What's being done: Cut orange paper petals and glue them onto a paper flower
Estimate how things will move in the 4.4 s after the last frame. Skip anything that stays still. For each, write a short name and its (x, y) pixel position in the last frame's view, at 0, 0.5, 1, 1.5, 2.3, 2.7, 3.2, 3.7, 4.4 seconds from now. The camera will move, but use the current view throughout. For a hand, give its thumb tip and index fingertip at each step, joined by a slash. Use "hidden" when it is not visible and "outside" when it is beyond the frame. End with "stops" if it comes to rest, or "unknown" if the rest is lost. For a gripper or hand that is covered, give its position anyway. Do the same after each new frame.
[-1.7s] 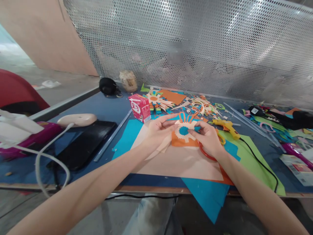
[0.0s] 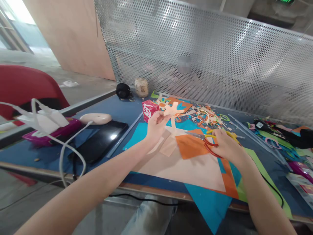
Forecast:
peach paper flower with blue center: (172, 110) (177, 114) (183, 122) (171, 109) (170, 109) (169, 110) (169, 111) (174, 116) (172, 113)
red and yellow handled scissors: (207, 142) (203, 142) (199, 145) stops
yellow hot glue gun: (230, 135) (230, 135) (230, 135) (230, 135) (230, 135) (230, 135) (230, 135) (231, 137) (229, 113)
left hand: (171, 116)/(168, 116) (177, 119)/(172, 116) (180, 127)/(177, 122) (173, 115)/(168, 115) (171, 114)/(167, 115) (172, 115)/(168, 116) (171, 116)/(166, 117) (177, 120)/(172, 120) (175, 119)/(171, 119)
right hand: (213, 145)/(212, 140) (199, 150)/(204, 143) (200, 150)/(204, 148) (200, 142)/(197, 136) (177, 158)/(170, 157) (180, 158)/(170, 151) (206, 121)/(203, 120) (228, 133)/(234, 133) (224, 123)/(241, 115)

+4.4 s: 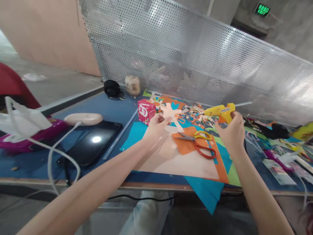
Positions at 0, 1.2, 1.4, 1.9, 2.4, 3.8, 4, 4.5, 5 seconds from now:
peach paper flower with blue center: (169, 112) (176, 120) (176, 120) (175, 119) (175, 119) (177, 119) (184, 126) (194, 128) (195, 135)
yellow hot glue gun: (222, 112) (199, 123) (199, 123) (198, 122) (200, 122) (215, 130) (218, 129) stops
left hand: (172, 118)/(167, 117) (177, 123)/(172, 123) (177, 123)/(171, 123) (177, 122)/(171, 123) (177, 122)/(170, 122) (178, 124)/(172, 123) (183, 130)/(179, 125) (183, 125)/(181, 121) (185, 143)/(191, 140)
right hand: (216, 120)/(230, 113) (201, 130)/(207, 122) (201, 130)/(206, 122) (202, 130)/(207, 122) (204, 129)/(208, 122) (212, 128)/(217, 124) (202, 129)/(204, 118) (199, 131)/(199, 134) (203, 139)/(199, 137)

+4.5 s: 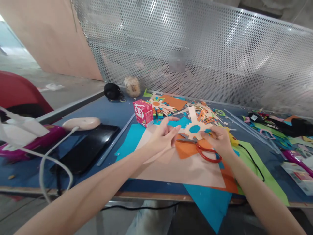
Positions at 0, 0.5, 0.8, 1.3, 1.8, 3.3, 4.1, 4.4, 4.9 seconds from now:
peach paper flower with blue center: (194, 129) (194, 138) (195, 140) (194, 140) (188, 141) (188, 141) (190, 136) stops
left hand: (181, 126)/(179, 122) (183, 147)/(187, 145) (178, 154)/(186, 156) (182, 149)/(188, 150) (182, 138)/(180, 128) (181, 128)/(178, 123) (187, 142)/(184, 133) stops
right hand: (200, 132)/(200, 135) (204, 141)/(199, 140) (208, 143)/(203, 142) (205, 142)/(200, 142) (196, 142)/(197, 145) (195, 141)/(198, 145) (202, 143)/(199, 142) stops

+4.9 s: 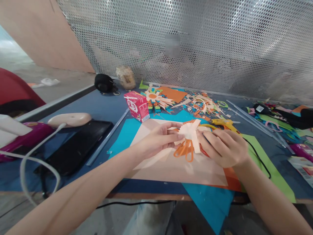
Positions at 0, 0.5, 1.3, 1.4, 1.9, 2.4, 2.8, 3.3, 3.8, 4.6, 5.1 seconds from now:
left hand: (186, 137)/(183, 128) (184, 138)/(183, 128) (171, 116)/(167, 111) (174, 118)/(172, 114) (178, 122)/(174, 117) (180, 127)/(175, 120) (178, 125)/(174, 119) (179, 125)/(174, 118) (179, 126)/(173, 119) (175, 118)/(173, 117) (184, 136)/(183, 128)
right hand: (201, 140)/(198, 137) (200, 140)/(197, 138) (195, 133)/(197, 136) (194, 134)/(197, 137) (193, 136)/(195, 140) (192, 136)/(194, 140) (193, 135)/(196, 141) (193, 135)/(196, 140) (192, 136)/(196, 141) (197, 132)/(195, 135) (201, 134)/(195, 133)

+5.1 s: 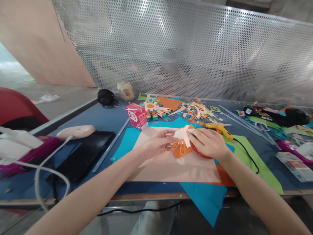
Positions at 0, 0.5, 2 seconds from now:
left hand: (179, 139)/(178, 132) (179, 137)/(179, 131) (174, 133)/(176, 133)
right hand: (193, 136)/(188, 136) (194, 138)/(187, 137) (186, 138)/(189, 143)

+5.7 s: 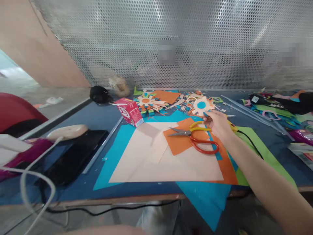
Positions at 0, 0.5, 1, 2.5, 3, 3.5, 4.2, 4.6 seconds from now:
peach paper flower with blue center: (202, 105) (208, 103) (196, 103) (178, 126) (181, 119) (186, 121) (182, 123) (179, 125)
right hand: (203, 112)/(207, 114) (210, 104)/(208, 104) (201, 108)/(203, 112) (187, 140)/(184, 145) (191, 131)/(191, 138) (196, 133)/(194, 137) (192, 137)/(190, 143) (190, 138)/(188, 141)

